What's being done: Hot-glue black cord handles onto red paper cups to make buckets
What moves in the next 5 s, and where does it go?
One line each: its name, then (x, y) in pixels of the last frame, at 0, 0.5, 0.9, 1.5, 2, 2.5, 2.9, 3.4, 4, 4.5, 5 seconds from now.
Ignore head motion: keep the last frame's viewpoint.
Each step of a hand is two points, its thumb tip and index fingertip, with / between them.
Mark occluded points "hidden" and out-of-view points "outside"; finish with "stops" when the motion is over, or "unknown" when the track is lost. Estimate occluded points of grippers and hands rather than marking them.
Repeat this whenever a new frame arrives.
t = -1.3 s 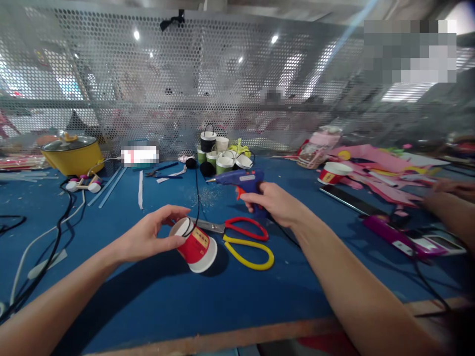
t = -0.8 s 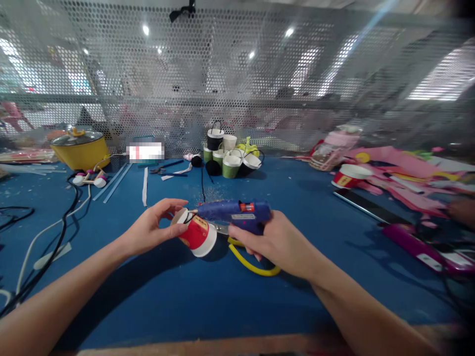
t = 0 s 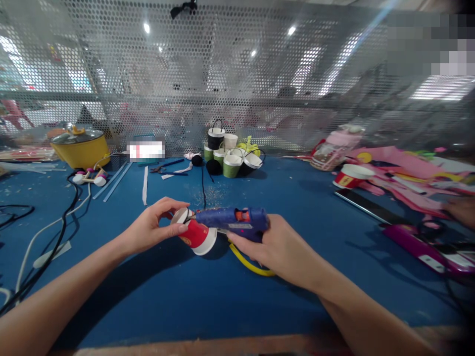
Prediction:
blue hot glue gun: (236, 221) (237, 219) (237, 223) (236, 224) (237, 216) (237, 221) (235, 222) (236, 214) (236, 213) (239, 208) (244, 191)
left hand: (187, 225)/(191, 208) (187, 226)/(191, 209) (187, 226)/(191, 209) (187, 227)/(192, 208) (183, 231)/(189, 206) stops
right hand: (227, 232)/(239, 242) (228, 232)/(235, 240) (228, 233)/(235, 241) (227, 233)/(234, 241) (227, 230)/(240, 239) (227, 231)/(235, 241) (225, 234)/(232, 244) (229, 226)/(244, 239) (229, 226)/(246, 243) (230, 222)/(253, 239) (244, 191)/(251, 203)

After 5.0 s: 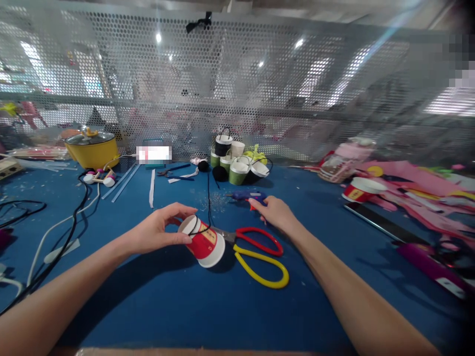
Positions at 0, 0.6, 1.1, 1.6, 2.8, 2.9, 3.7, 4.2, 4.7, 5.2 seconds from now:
red paper cup: (203, 242) (204, 246) (205, 245) (206, 256) (206, 268) (205, 265) (200, 256) (198, 259) (198, 260) (202, 264)
black cord: (210, 214) (206, 226) (206, 224) (209, 233) (206, 241) (206, 240) (203, 238) (200, 239) (198, 239) (204, 235)
left hand: (192, 239)/(198, 213) (193, 237)/(200, 211) (201, 245)/(202, 210) (200, 249)/(206, 214) (200, 259)/(210, 220) (201, 258)/(211, 221) (201, 253)/(208, 218) (199, 243)/(206, 215) (195, 245)/(206, 218) (198, 248)/(207, 219)
right hand: (251, 199)/(258, 211) (209, 234)/(212, 233) (212, 227)/(216, 233) (213, 235)/(217, 242) (215, 234)/(205, 239) (215, 234)/(205, 238) (213, 234)/(203, 238) (207, 235)/(197, 239) (204, 240)/(193, 244) (210, 220)/(204, 224)

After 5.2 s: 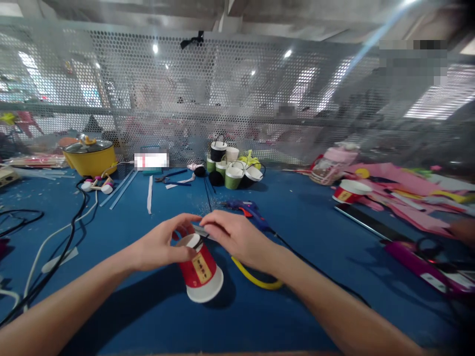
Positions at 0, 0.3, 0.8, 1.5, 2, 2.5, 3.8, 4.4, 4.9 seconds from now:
red paper cup: (199, 268) (211, 302) (211, 272) (207, 255) (206, 248) stops
blue hot glue gun: (249, 209) (249, 209) (249, 209) (246, 196) (244, 228) (241, 235) (242, 238) (245, 236) (245, 231)
black cord: (200, 239) (207, 230) (190, 224) (186, 221) (183, 217) stops
left hand: (195, 252)/(203, 223) (207, 275)/(211, 256) (201, 259)/(200, 204) (197, 249)/(193, 199) (195, 239)/(188, 195) (195, 239)/(187, 194) (195, 242)/(191, 197) (194, 245)/(191, 197) (193, 246)/(191, 198)
right hand: (206, 225)/(200, 229) (199, 189)/(195, 193) (243, 194)/(245, 198) (249, 212)/(249, 208) (236, 245)/(248, 255) (235, 250)/(240, 258) (236, 251)/(238, 259) (236, 250)/(243, 261) (238, 246)/(248, 256)

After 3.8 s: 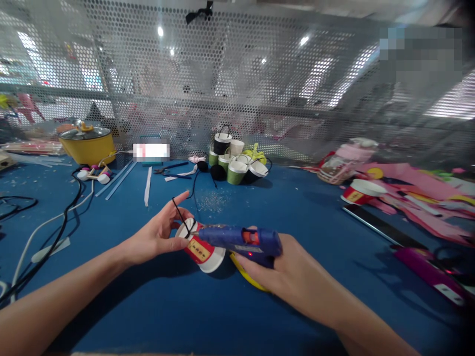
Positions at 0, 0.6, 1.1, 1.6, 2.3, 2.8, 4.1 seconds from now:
blue hot glue gun: (244, 241) (248, 239) (248, 233) (244, 243) (248, 236) (249, 236) (248, 209)
left hand: (191, 239)/(190, 190) (190, 242)/(189, 191) (189, 244)/(189, 191) (189, 244)/(189, 191) (190, 244)/(190, 191) (190, 244)/(190, 191) (193, 254)/(193, 195)
right hand: (236, 251)/(237, 260) (236, 251)/(243, 263) (238, 247)/(249, 258) (235, 253)/(243, 264) (238, 248)/(243, 257) (239, 249)/(247, 261) (187, 214)/(191, 223)

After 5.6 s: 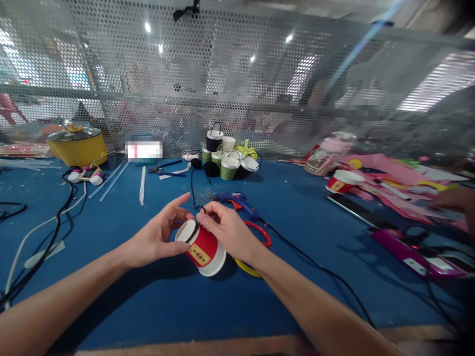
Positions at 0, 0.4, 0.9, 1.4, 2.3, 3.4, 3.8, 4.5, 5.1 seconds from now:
red paper cup: (202, 248) (200, 248) (205, 241) (203, 243) (192, 244) (212, 259) (210, 250) (199, 237) (197, 238)
blue hot glue gun: (241, 201) (241, 201) (241, 201) (241, 201) (241, 201) (241, 201) (237, 200) (239, 214) (234, 229)
black cord: (197, 222) (196, 224) (199, 218) (198, 219) (194, 216) (196, 221) (195, 216) (193, 207) (192, 210)
left hand: (190, 246)/(190, 194) (189, 246)/(190, 195) (190, 251)/(194, 205) (194, 237)/(190, 228) (192, 238)/(190, 225) (195, 260)/(205, 230) (194, 252)/(201, 223) (186, 235)/(190, 213) (186, 234)/(188, 213)
right hand: (197, 212)/(206, 223) (195, 214)/(204, 225) (202, 209)/(208, 219) (202, 211)/(206, 220) (192, 225)/(194, 230) (218, 190)/(219, 200) (242, 212)/(241, 208) (229, 228)/(237, 237) (226, 239)/(232, 245)

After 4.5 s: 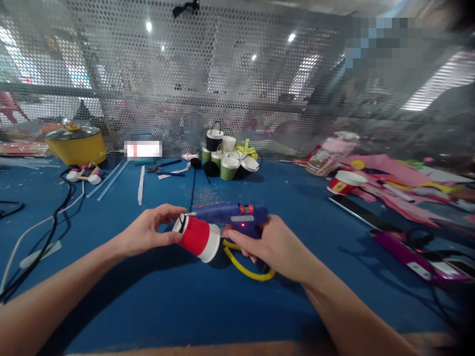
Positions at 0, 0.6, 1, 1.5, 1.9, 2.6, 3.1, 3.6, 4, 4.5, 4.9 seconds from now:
blue hot glue gun: (236, 216) (232, 231) (233, 230) (234, 237) (236, 227) (235, 234) (235, 233) (236, 223) (235, 230) (233, 234) (235, 222)
right hand: (227, 229)/(235, 238) (223, 240)/(229, 246) (227, 239)/(238, 249) (228, 242)/(240, 253) (228, 238)/(230, 242) (230, 241)/(237, 252) (230, 239)/(235, 249) (230, 231)/(232, 241) (230, 238)/(230, 245) (227, 243)/(231, 253) (227, 230)/(231, 242)

